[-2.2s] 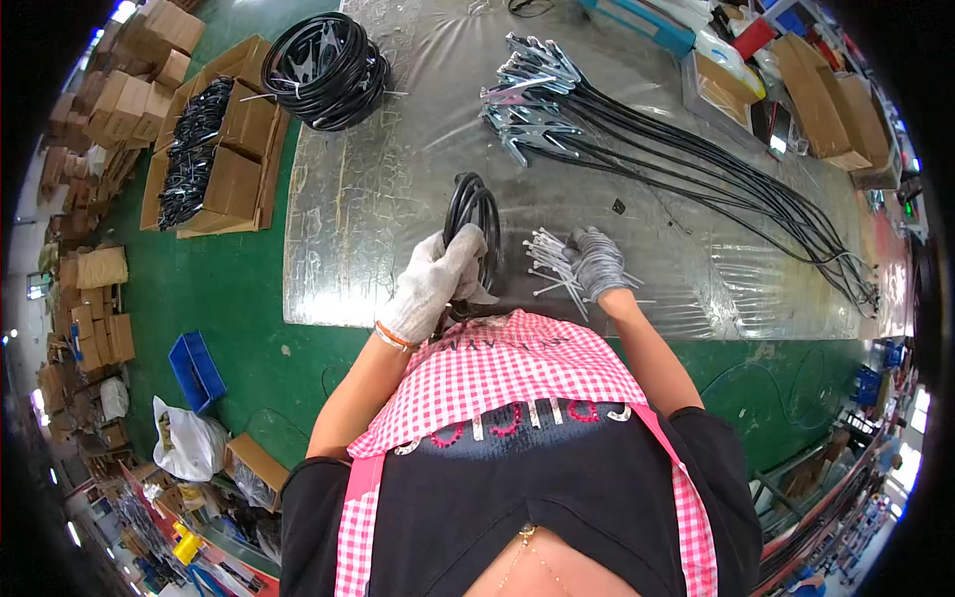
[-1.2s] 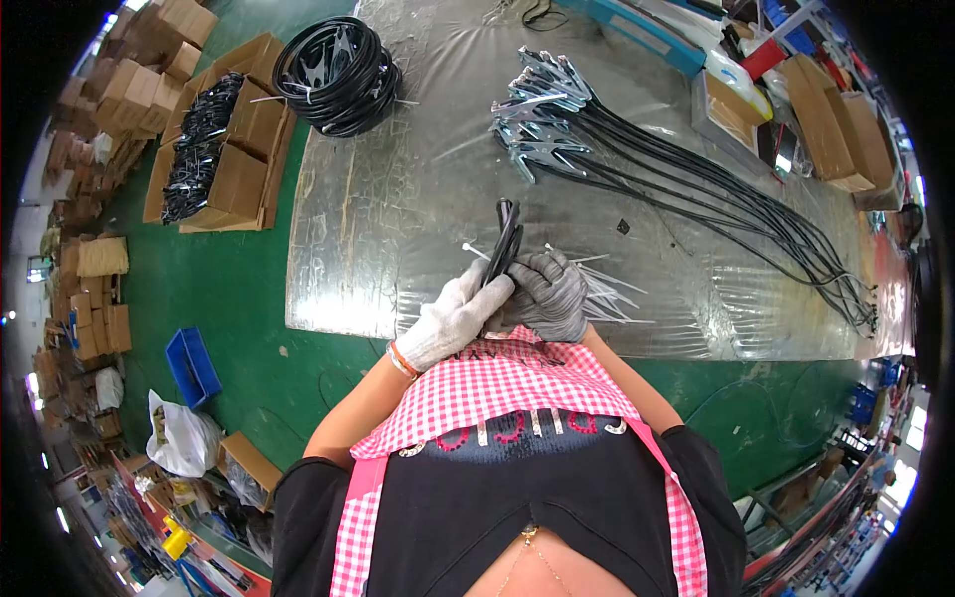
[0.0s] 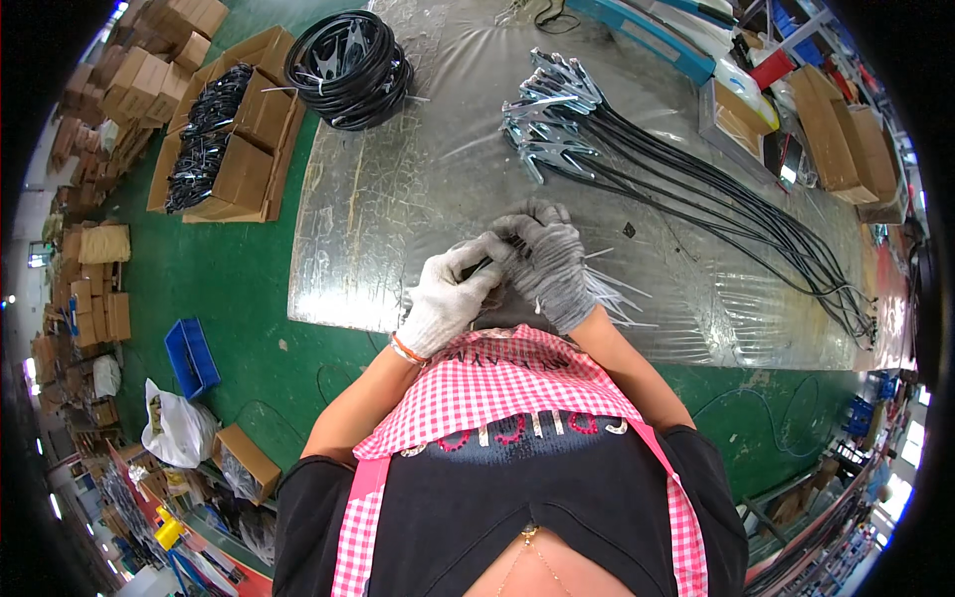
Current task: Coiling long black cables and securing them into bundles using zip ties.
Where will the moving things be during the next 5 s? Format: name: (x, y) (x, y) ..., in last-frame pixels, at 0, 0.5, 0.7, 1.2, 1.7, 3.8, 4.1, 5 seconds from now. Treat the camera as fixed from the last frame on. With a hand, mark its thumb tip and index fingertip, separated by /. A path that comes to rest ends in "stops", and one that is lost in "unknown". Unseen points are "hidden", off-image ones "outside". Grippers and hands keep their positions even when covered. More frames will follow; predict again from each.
black cable with metal clamp: (495, 269) (469, 254) (406, 202) (382, 242) (387, 240) (377, 229) stops
black cable with metal clamp: hidden hidden hidden hidden hidden (417, 217) (385, 141) (401, 215)
white zip tie: hidden (470, 250) (441, 267) (430, 303) (430, 298) (432, 272) (432, 272) hidden
left hand: (500, 270)/(505, 242) (451, 230)/(460, 263) (412, 228)/(409, 212) (344, 266)/(321, 249) (403, 232)/(390, 203) (392, 245)/(405, 230) (286, 150)/(312, 156) (390, 225)/(404, 208)
right hand: (501, 237)/(503, 218) (483, 255)/(482, 241) (492, 235)/(489, 231) (458, 245)/(466, 229) (460, 210)/(467, 201) (487, 237)/(491, 223) (601, 230)/(602, 210) (433, 258)/(426, 235)

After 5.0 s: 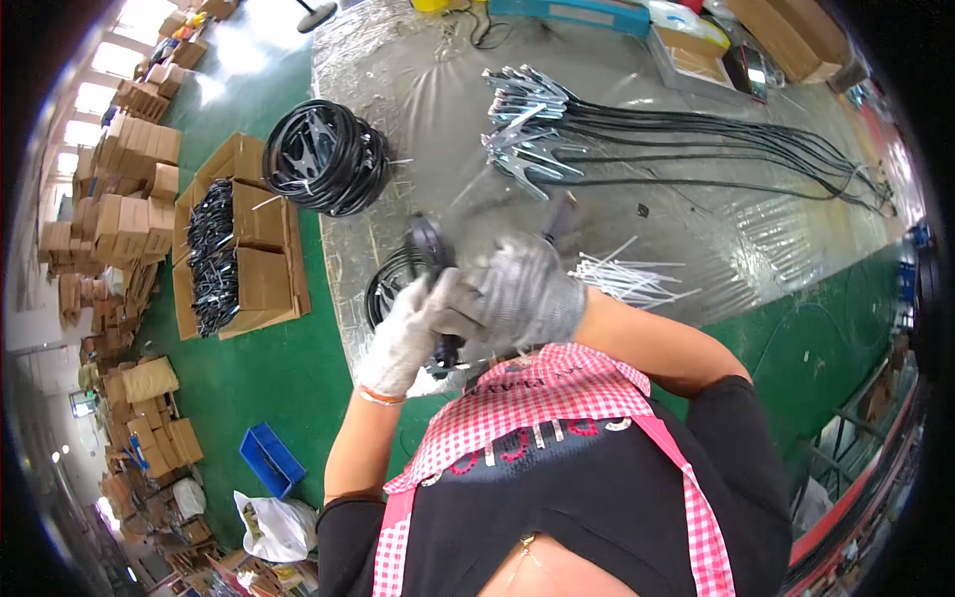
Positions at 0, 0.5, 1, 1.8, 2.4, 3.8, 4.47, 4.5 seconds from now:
black cable with metal clamp: (437, 287) (505, 306) (496, 305) (495, 300) (495, 300) (504, 307) (439, 274) (443, 272)
white zip tie: hidden hidden hidden (488, 284) (495, 278) (500, 290) (442, 371) (452, 377)
left hand: (431, 300)/(437, 280) (512, 307)/(517, 329) (503, 303)/(506, 317) (500, 304)/(489, 272) (499, 297)/(491, 268) (498, 298)/(491, 266) (386, 324)/(394, 327) (392, 336)/(397, 331)
right hand: (480, 315)/(465, 296) (537, 274)/(534, 262) (607, 257)/(605, 244) (512, 285)/(506, 261) (510, 296)/(505, 294) (530, 289)/(531, 295) (460, 321)/(454, 327) (454, 313)/(449, 318)

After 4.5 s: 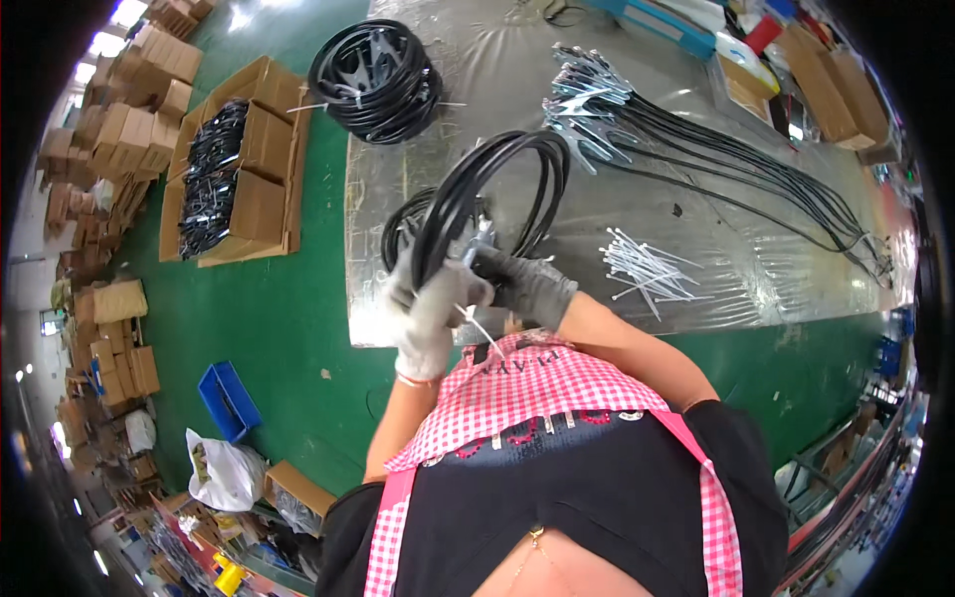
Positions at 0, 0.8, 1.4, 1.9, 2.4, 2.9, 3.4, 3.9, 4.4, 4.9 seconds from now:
black cable with metal clamp: (489, 213) (422, 237) (419, 235) (409, 222) (420, 242) (413, 237) (416, 241) (424, 239) (437, 237) (437, 237)
black cable with metal clamp: (706, 193) (706, 193) (706, 193) (706, 193) (706, 193) (706, 193) (706, 193) (706, 193) (685, 188) (670, 171)
white zip tie: (477, 325) (430, 300) (420, 295) (394, 251) (372, 215) (374, 195) (373, 198) (380, 195) (394, 195) (394, 195)
left hand: (435, 263)/(438, 260) (434, 288)/(437, 306) (417, 275)/(389, 260) (404, 250)/(391, 231) (394, 258)/(373, 247) (398, 246)/(385, 238) (414, 249)/(384, 233) (455, 233)/(446, 202) (468, 235)/(456, 200) (605, 187)/(593, 173)
right hand: (484, 262)/(474, 268) (467, 221)/(486, 206) (479, 222)/(500, 203) (448, 238)/(436, 205) (463, 216)/(485, 189) (452, 227)/(465, 195) (447, 234)/(462, 188) (463, 261)/(462, 230) (632, 186)/(641, 168) (604, 184)/(612, 168)

